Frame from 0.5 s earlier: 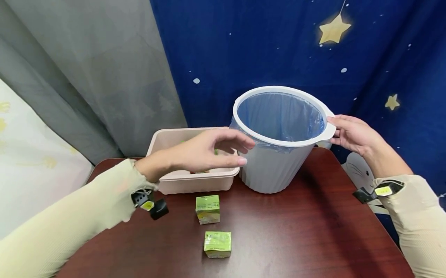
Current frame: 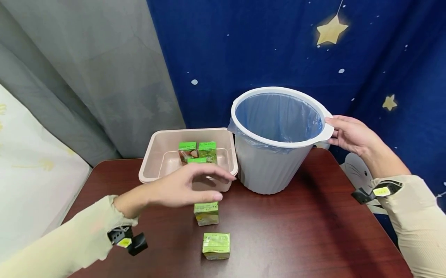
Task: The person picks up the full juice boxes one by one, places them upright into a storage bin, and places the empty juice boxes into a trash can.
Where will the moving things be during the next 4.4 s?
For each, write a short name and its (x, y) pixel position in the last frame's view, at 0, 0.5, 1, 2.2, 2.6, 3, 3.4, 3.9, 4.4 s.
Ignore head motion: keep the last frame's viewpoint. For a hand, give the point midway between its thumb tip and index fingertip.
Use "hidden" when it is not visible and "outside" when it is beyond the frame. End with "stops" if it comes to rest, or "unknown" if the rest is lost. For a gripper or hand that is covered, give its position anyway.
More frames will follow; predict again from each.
yellow-green juice box: (216, 246) (216, 246) (216, 246) (217, 243) (209, 231) (213, 210) (221, 176) (250, 131) (273, 102)
left hand: (224, 189) (213, 226) (218, 241) (226, 240) (220, 228) (224, 203) (234, 165) (263, 116) (283, 86)

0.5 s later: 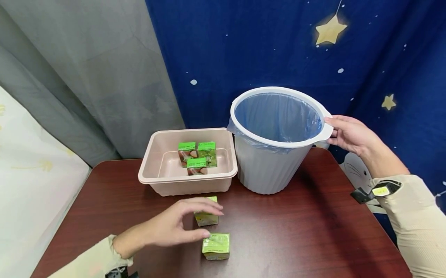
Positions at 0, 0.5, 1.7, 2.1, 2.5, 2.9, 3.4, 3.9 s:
yellow-green juice box: (216, 246) (216, 246) (217, 243) (209, 232) (213, 211) (221, 176) (250, 132) (272, 102)
left hand: (212, 226) (217, 242) (225, 240) (219, 228) (224, 204) (233, 166) (262, 116) (282, 86)

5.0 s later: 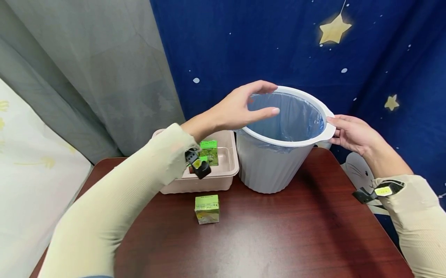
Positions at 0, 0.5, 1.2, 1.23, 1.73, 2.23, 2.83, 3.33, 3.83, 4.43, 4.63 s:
yellow-green juice box: (207, 209) (207, 209) (207, 209) (207, 209) (207, 209) (207, 209) (210, 209) (208, 207) (209, 182) (234, 131) hidden

